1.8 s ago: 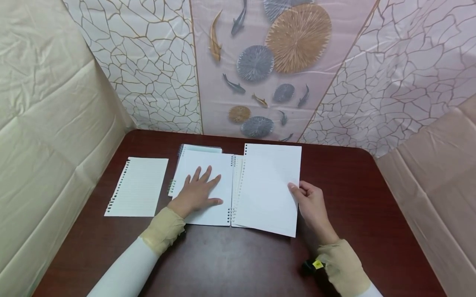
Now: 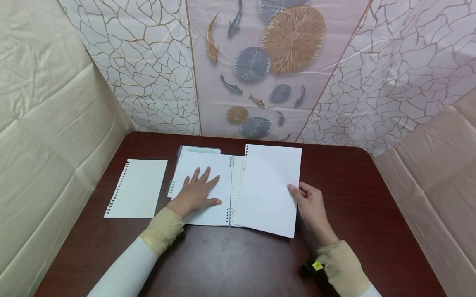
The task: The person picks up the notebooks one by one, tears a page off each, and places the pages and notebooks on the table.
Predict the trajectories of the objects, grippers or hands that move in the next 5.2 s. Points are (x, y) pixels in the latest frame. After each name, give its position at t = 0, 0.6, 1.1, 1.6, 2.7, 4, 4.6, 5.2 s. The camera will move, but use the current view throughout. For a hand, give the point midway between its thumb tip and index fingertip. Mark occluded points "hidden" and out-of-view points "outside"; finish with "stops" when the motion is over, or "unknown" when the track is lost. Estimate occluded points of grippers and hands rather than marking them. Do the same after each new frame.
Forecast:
large white loose-leaf page: (269, 190) (269, 189) (270, 190) (270, 189) (271, 188) (279, 187) stops

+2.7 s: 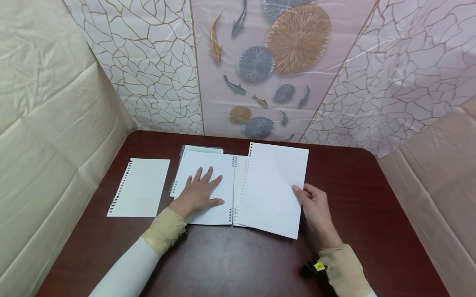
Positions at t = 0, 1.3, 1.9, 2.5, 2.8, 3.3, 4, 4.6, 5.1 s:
large white loose-leaf page: (274, 189) (282, 187) (281, 187) (283, 186) (287, 185) (301, 184) (325, 192) (329, 199) (328, 200)
right hand: (302, 192) (304, 189) (305, 190) (307, 189) (309, 184) (322, 180) (346, 190) (349, 193) (348, 195)

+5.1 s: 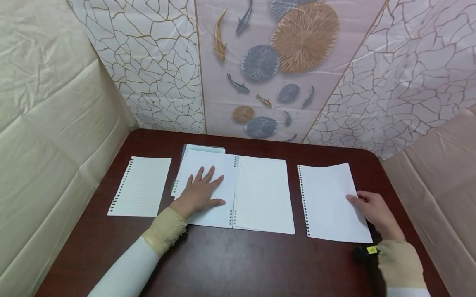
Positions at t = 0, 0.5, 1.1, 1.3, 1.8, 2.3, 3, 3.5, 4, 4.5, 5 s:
right hand: (351, 197) (352, 198) (355, 200) (355, 200) (360, 193) (341, 186) (323, 182) (313, 182) (308, 179) unknown

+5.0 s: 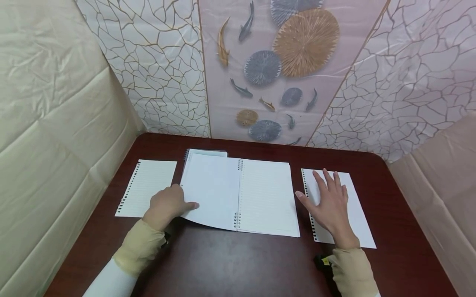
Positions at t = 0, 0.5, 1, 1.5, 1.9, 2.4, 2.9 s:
pink spiral notebook: (239, 194) (242, 192) (259, 194) (262, 187) stops
left hand: (193, 201) (206, 183) (242, 180) (278, 195) (267, 208) (258, 212) (256, 214)
right hand: (310, 182) (301, 184) (285, 181) (280, 173) (293, 181) (298, 187) (290, 192)

